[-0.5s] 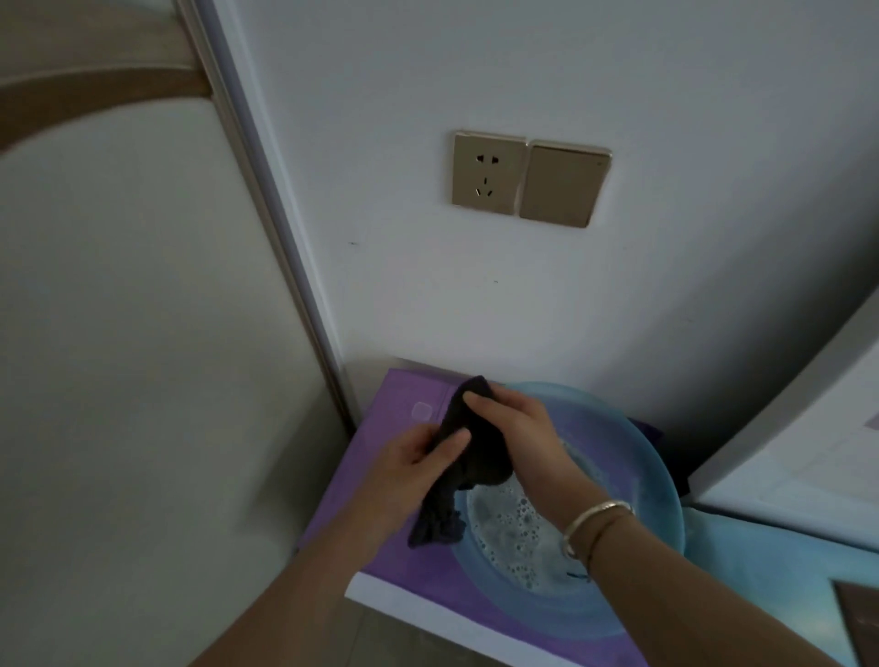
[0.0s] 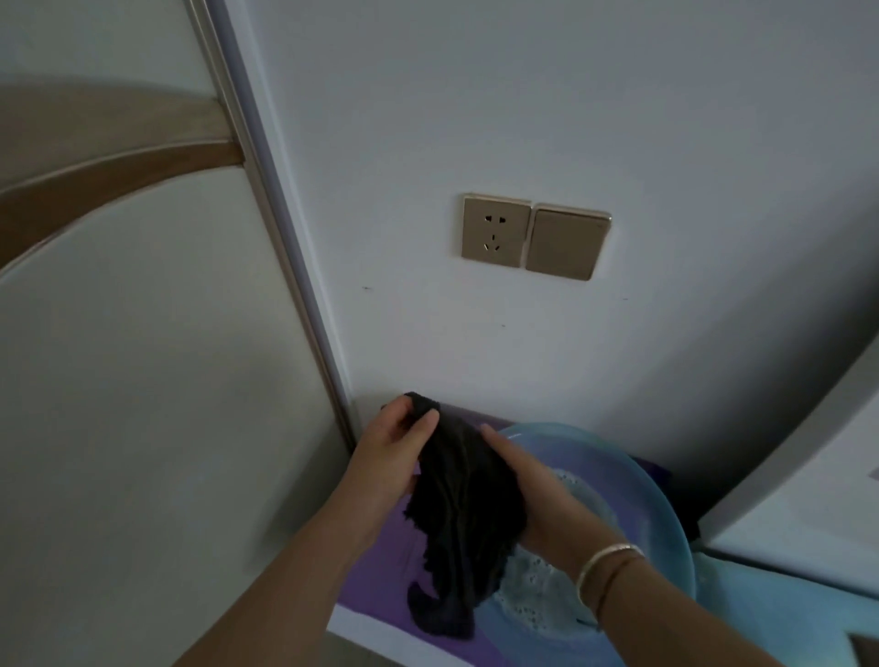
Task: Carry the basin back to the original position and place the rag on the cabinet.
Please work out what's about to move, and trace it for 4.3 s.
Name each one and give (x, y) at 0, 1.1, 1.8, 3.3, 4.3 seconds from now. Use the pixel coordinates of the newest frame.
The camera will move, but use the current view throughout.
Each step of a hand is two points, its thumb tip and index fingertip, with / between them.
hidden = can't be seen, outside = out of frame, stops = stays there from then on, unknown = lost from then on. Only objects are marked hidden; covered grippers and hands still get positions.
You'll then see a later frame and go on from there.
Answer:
dark cloth rag: (463, 509) (421, 515) (390, 521) (368, 551) (396, 524)
left hand: (437, 410)/(444, 419) (361, 473)/(405, 500) (338, 502)/(316, 472) (325, 543)/(333, 507) (378, 573)/(397, 542)
right hand: (477, 433)/(437, 456) (433, 438)/(425, 440) (439, 467)/(440, 464) (419, 539)/(411, 498) (406, 509)/(422, 486)

